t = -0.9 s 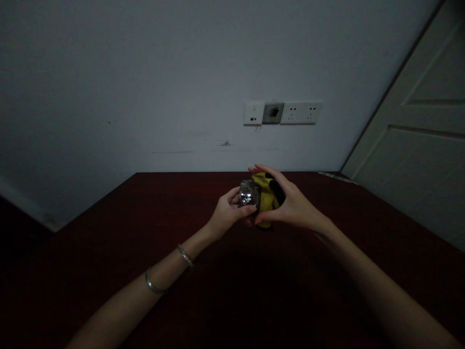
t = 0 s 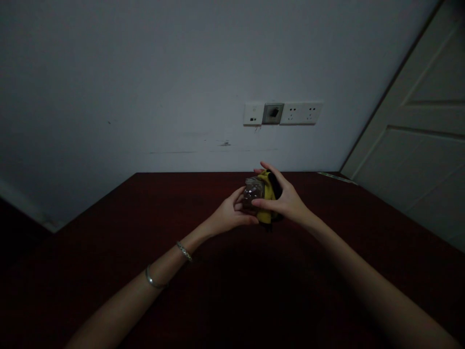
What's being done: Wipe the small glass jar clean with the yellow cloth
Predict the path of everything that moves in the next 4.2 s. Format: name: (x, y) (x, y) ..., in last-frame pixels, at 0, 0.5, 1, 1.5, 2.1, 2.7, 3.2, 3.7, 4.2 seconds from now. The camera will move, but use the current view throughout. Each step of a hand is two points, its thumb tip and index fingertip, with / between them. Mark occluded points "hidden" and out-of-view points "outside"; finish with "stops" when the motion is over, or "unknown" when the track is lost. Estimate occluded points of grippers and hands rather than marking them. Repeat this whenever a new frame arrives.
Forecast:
small glass jar: (253, 194) (247, 196) (245, 199) (248, 202) (249, 205) (249, 205) (250, 209) stops
yellow and black cloth: (269, 196) (264, 200) (279, 199) (280, 202) (281, 203) (286, 210) (283, 206) stops
left hand: (258, 222)/(254, 187) (257, 219)/(243, 179) (255, 220)/(241, 181) (258, 226)/(245, 183) (259, 230)/(247, 185) (260, 231)/(248, 185) (261, 235)/(250, 186) stops
right hand: (253, 203)/(260, 163) (249, 208)/(249, 169) (265, 196)/(258, 175) (265, 196)/(259, 181) (267, 194)/(260, 181) (269, 206)/(260, 193) (266, 195)/(259, 188) (267, 199)/(259, 189) (267, 199)/(257, 189)

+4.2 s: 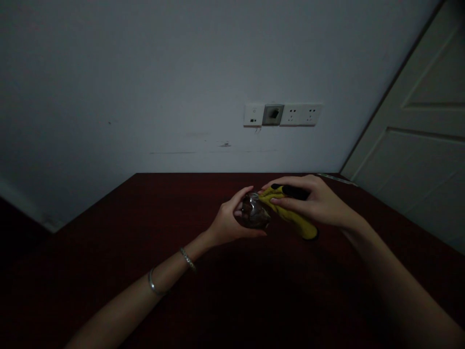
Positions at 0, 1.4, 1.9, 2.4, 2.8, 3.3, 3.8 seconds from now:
yellow and black cloth: (289, 208) (291, 212) (290, 219) (289, 213) (298, 206) (293, 205) (292, 210)
left hand: (266, 239)/(254, 188) (267, 241)/(255, 191) (267, 240)/(257, 190) (269, 243)/(258, 192) (263, 230)/(247, 188) (272, 234)/(254, 188) (267, 226)/(250, 186)
right hand: (272, 200)/(262, 190) (270, 202)/(262, 193) (268, 213)/(255, 205) (270, 207)/(257, 196) (279, 198)/(271, 187) (277, 199)/(267, 186) (276, 211)/(263, 199)

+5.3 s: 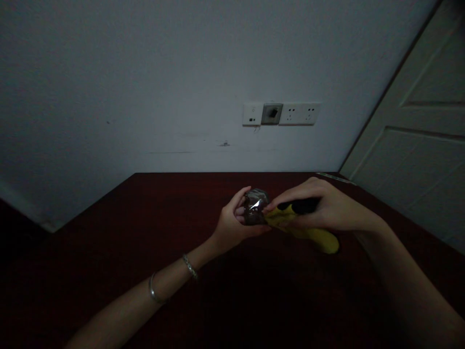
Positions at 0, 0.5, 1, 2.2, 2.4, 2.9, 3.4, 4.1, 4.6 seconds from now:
small glass jar: (256, 207) (254, 209) (252, 207) (254, 213) (253, 214) (249, 205) (248, 198) stops
yellow and black cloth: (301, 223) (287, 208) (287, 222) (280, 210) (280, 213) (300, 212) (285, 197) (267, 196) (272, 196)
left hand: (270, 232)/(251, 188) (271, 233)/(252, 188) (268, 233)/(250, 190) (271, 235)/(256, 190) (270, 235)/(255, 191) (262, 230)/(247, 188) (264, 223)/(246, 183) (260, 207)/(251, 189) (262, 230)/(251, 185)
right hand: (281, 224)/(266, 212) (272, 204)/(260, 189) (270, 224)/(254, 218) (266, 204)/(255, 192) (265, 212)/(252, 199) (274, 204)/(267, 192) (273, 189)/(264, 171) (253, 223)/(251, 170) (254, 221)/(260, 162)

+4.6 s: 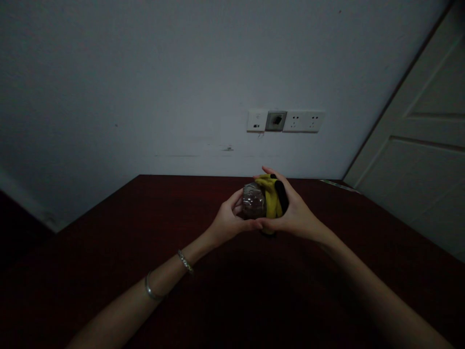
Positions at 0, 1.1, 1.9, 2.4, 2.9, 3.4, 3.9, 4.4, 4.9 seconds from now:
small glass jar: (254, 201) (252, 206) (250, 208) (254, 212) (250, 209) (257, 210) (253, 209) (256, 213) (256, 215)
yellow and black cloth: (273, 200) (284, 201) (291, 209) (287, 210) (288, 215) (283, 203) (287, 216) (289, 206) (282, 212)
left hand: (263, 230)/(254, 189) (262, 234)/(250, 189) (259, 234)/(248, 192) (263, 239)/(253, 194) (261, 233)/(248, 192) (269, 238)/(254, 192) (266, 235)/(252, 191) (267, 240)/(254, 195) (268, 241)/(257, 195)
right hand: (256, 222)/(262, 169) (270, 201)/(269, 186) (275, 212)/(269, 196) (271, 209)/(263, 196) (274, 218)/(261, 206) (278, 200)/(261, 189) (277, 213)/(259, 206) (281, 201)/(266, 189) (275, 212)/(258, 205)

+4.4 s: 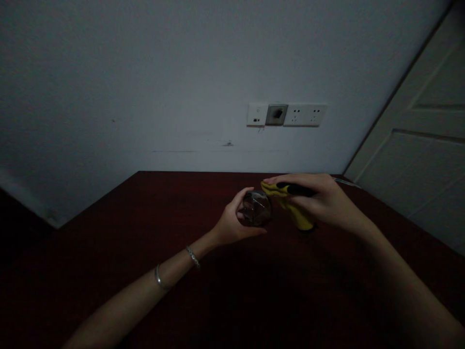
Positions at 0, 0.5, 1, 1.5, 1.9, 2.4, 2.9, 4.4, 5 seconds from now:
small glass jar: (256, 208) (256, 211) (256, 210) (255, 211) (255, 206) (248, 196) (254, 199) (254, 203) (253, 206)
yellow and black cloth: (292, 202) (285, 208) (289, 208) (287, 214) (290, 200) (287, 207) (289, 201) (283, 204) (283, 206)
left hand: (268, 237)/(255, 190) (269, 238)/(257, 190) (267, 236)/(255, 190) (268, 239)/(257, 191) (266, 230)/(253, 192) (262, 214)/(249, 189) (267, 223)/(251, 190) stops
right hand: (283, 195)/(267, 183) (277, 207)/(258, 200) (278, 205)/(261, 196) (276, 213)/(257, 210) (280, 195)/(266, 184) (277, 202)/(263, 191) (277, 195)/(266, 182) (277, 198)/(259, 188) (276, 205)/(255, 195)

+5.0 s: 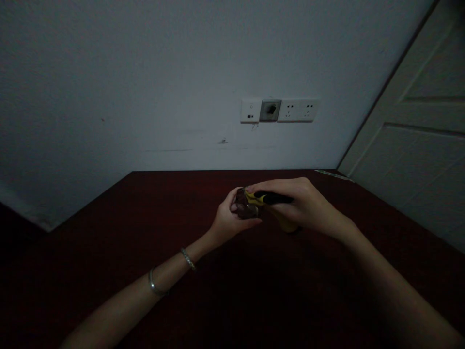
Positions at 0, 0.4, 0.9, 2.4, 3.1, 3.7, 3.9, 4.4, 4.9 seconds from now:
small glass jar: (246, 204) (249, 208) (244, 199) (244, 194) stops
yellow and black cloth: (273, 204) (268, 206) (278, 206) (284, 207) (278, 205) (274, 200) (272, 206) (273, 196) (267, 209)
left hand: (261, 223)/(247, 190) (263, 228)/(250, 193) (257, 219)/(244, 188) (256, 210)/(246, 191) stops
right hand: (266, 202)/(247, 194) (270, 207)/(244, 204) (267, 204)/(248, 198) (267, 204)/(255, 197) (266, 203)/(253, 193) (267, 196)/(251, 186) (264, 204)/(247, 197) (268, 194)/(249, 184) (261, 208)/(240, 203)

